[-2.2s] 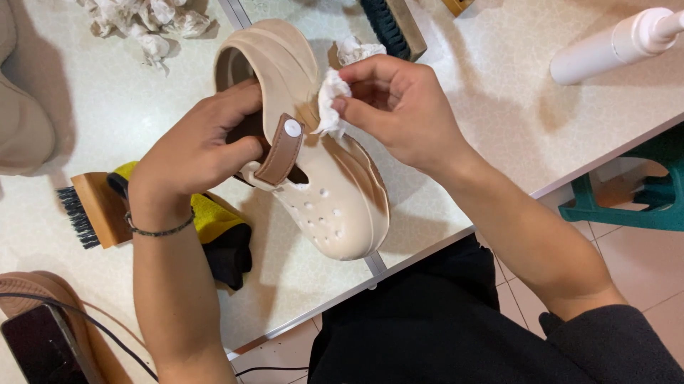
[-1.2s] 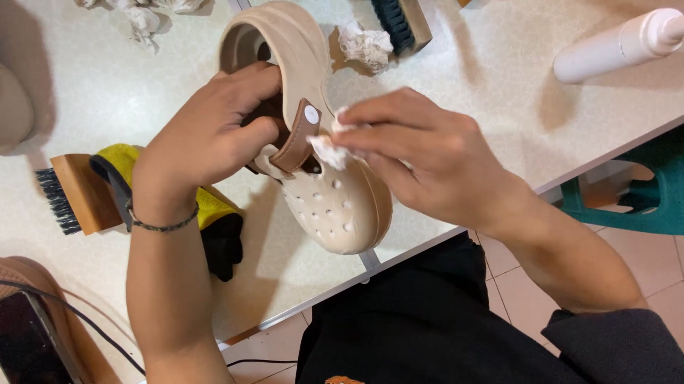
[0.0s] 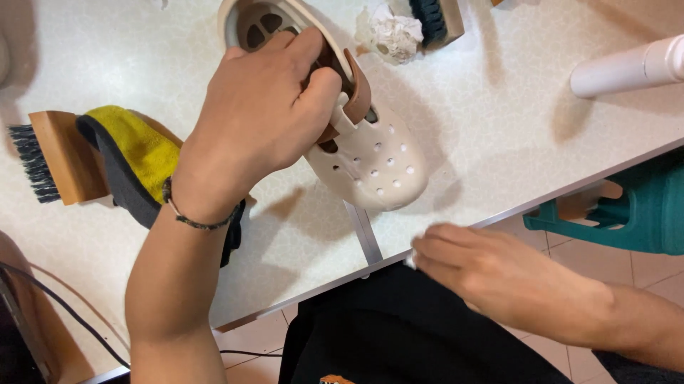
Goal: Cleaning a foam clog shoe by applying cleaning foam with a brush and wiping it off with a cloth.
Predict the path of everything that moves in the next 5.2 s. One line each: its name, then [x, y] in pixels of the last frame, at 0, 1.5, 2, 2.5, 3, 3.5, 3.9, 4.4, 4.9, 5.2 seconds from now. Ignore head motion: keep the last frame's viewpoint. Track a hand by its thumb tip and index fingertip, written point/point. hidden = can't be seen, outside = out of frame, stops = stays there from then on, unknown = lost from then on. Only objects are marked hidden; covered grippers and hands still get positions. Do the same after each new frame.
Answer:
beige foam clog with brown strap: [342, 112] [340, 113] [339, 112] [339, 111] [320, 120] [321, 120] [328, 120] [334, 112] [342, 112] [337, 119]
small crumpled white tissue: [411, 259] [439, 110] [402, 129] [381, 116] [401, 141] [394, 200] [428, 190] [363, 243] [348, 161] [363, 249]
left hand: [317, 72]/[305, 95] [308, 85]/[297, 102] [309, 84]/[298, 100] [310, 86]/[296, 101] [285, 118]/[309, 93] [286, 118]/[308, 90] [293, 113]/[299, 98] [306, 100]/[309, 95] [313, 93]/[301, 106] [313, 92]/[317, 97]
right hand: [445, 262]/[413, 251] [448, 122]/[464, 89] [415, 139]/[392, 106] [405, 101]/[378, 99] [428, 140]/[398, 134] [419, 192]/[387, 185] [443, 186]/[431, 172] [371, 253]/[376, 245] [343, 191]/[328, 184] [397, 264]/[384, 263]

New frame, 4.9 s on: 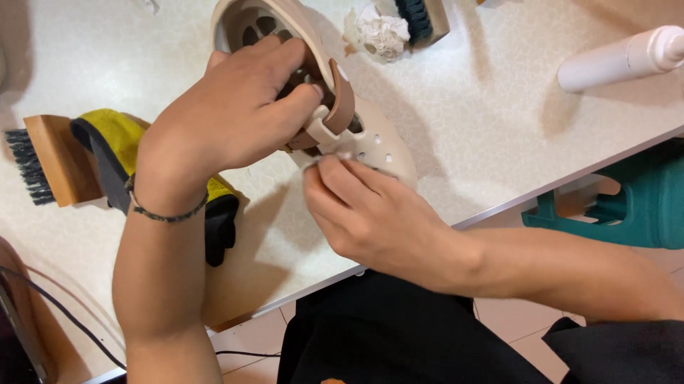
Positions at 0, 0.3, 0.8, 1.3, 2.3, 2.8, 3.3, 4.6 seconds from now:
small crumpled white tissue: [340, 157] [357, 244] hidden hidden [308, 178] [384, 276] [440, 179] [345, 138]
left hand: [304, 90]/[293, 103] [304, 89]/[309, 94] [309, 83]/[307, 96] [312, 84]/[312, 98] [310, 86]/[307, 100] [311, 82]/[313, 92] stops
right hand: [336, 187]/[321, 180] [391, 258]/[378, 258] [387, 263]/[383, 259] [408, 246]/[380, 242] [328, 169]/[334, 189] [394, 284]/[360, 265] [473, 198]/[444, 151] [337, 163]/[322, 162]

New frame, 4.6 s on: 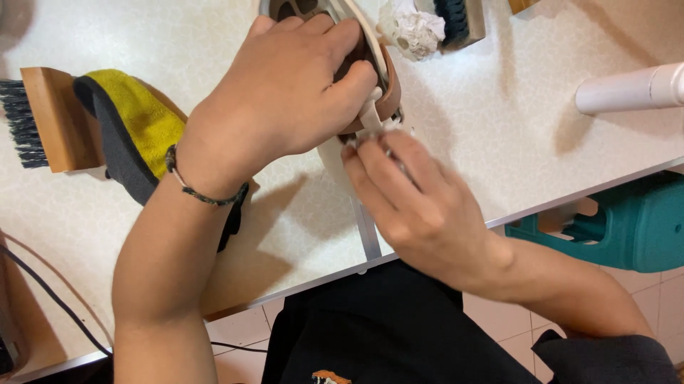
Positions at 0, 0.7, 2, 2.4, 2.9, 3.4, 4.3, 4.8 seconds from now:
small crumpled white tissue: [383, 133] [339, 145] [416, 196] [395, 222] [455, 185] [434, 205] [460, 171] [456, 204]
left hand: [356, 66]/[343, 83] [357, 67]/[341, 83] [355, 67]/[333, 89] [355, 67]/[337, 84] [357, 64]/[338, 80] [353, 68]/[331, 81] stops
right hand: [372, 158]/[354, 155] [336, 191]/[328, 181] [399, 220]/[398, 211] [395, 228]/[402, 224] [436, 199]/[436, 204] [428, 220]/[428, 219] [458, 173]/[456, 174] [452, 192]/[446, 192]

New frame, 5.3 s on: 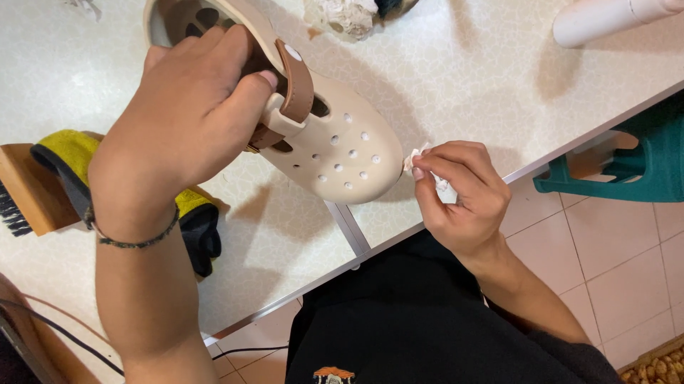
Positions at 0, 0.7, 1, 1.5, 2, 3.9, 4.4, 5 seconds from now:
beige foam clog with brown strap: [289, 100] [287, 112] [272, 136] [244, 172] [249, 174] [306, 173] [290, 79] [288, 173]
small crumpled white tissue: [424, 167] [360, 234] [394, 248] [400, 192] [323, 201] hidden hidden hidden
left hand: [257, 77]/[243, 94] [258, 90]/[239, 102] [215, 147]/[253, 110] [217, 168]/[233, 156] [229, 169]/[243, 161] [303, 149]/[320, 120] [312, 148]/[311, 134] [285, 143]/[285, 116]
right hand: [420, 161]/[416, 159] [358, 262]/[352, 259] [403, 255]/[398, 255] [410, 207]/[401, 184] [333, 206]/[322, 181] outside outside outside

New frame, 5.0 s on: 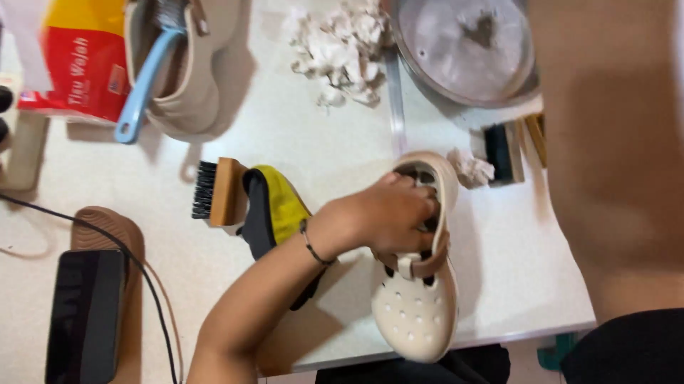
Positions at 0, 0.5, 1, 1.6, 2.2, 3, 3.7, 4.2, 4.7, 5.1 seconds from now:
beige foam clog with brown strap: [419, 261] [419, 229] [417, 223] [415, 223] [414, 217] [414, 220] [415, 221] [417, 227] [399, 229] [402, 252]
large white tissue sheet: [310, 181] [589, 297] [476, 261] [435, 286] [432, 240] [432, 321] [473, 280] [429, 346] [485, 295] [437, 288]
left hand: [439, 243]/[425, 223] [417, 211]/[379, 228] [421, 213]/[380, 226] [425, 215]/[381, 219] [420, 212]/[379, 223] [417, 209]/[380, 217] [418, 216]/[377, 218] [415, 224]/[400, 235] [390, 238]/[392, 205] [371, 260]/[397, 236]
right hand: [380, 41]/[379, 2] [666, 273]/[674, 266] [422, 285]/[433, 255] [432, 305]/[402, 284] [422, 270]/[415, 248] [442, 371]/[422, 351] [469, 314]/[469, 310] [425, 374]/[418, 372] [505, 321]/[495, 311] [445, 323]/[433, 293]

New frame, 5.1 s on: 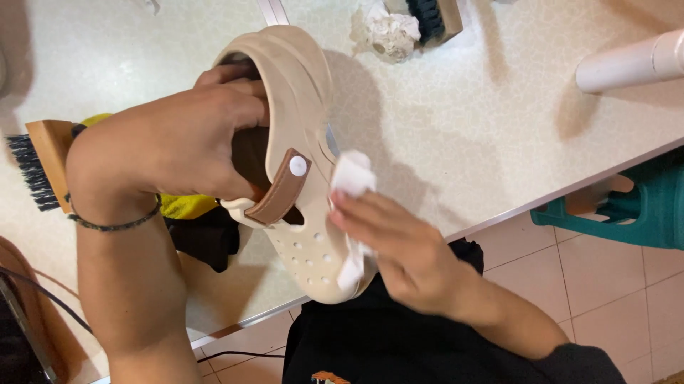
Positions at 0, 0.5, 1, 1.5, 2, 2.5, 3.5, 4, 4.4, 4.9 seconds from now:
beige foam clog with brown strap: [299, 171] [298, 175] [298, 177] [303, 173] [304, 175] [301, 176] [267, 156] [274, 161] [283, 164] [295, 162]
large white tissue sheet: [353, 203] [331, 274] [309, 267] [325, 239] [295, 299] [346, 219] [411, 220] [307, 325] [334, 227] [343, 294]
left hand: [257, 194]/[290, 152] [252, 200]/[280, 162] [255, 196]/[273, 167] [275, 199]/[270, 165] [266, 196]/[285, 170] [263, 200]/[281, 163] [256, 146]/[237, 132] [261, 127]/[242, 138] [271, 134]/[259, 141] [287, 129]/[255, 135]
right hand: [376, 238]/[341, 213] [355, 284]/[320, 272] [307, 299]/[297, 277] [349, 203]/[347, 208] [313, 302]/[303, 306] [346, 189]/[322, 187] [411, 216]/[440, 171] [322, 342]/[326, 330] [362, 226]/[327, 220] [372, 278]/[350, 278]

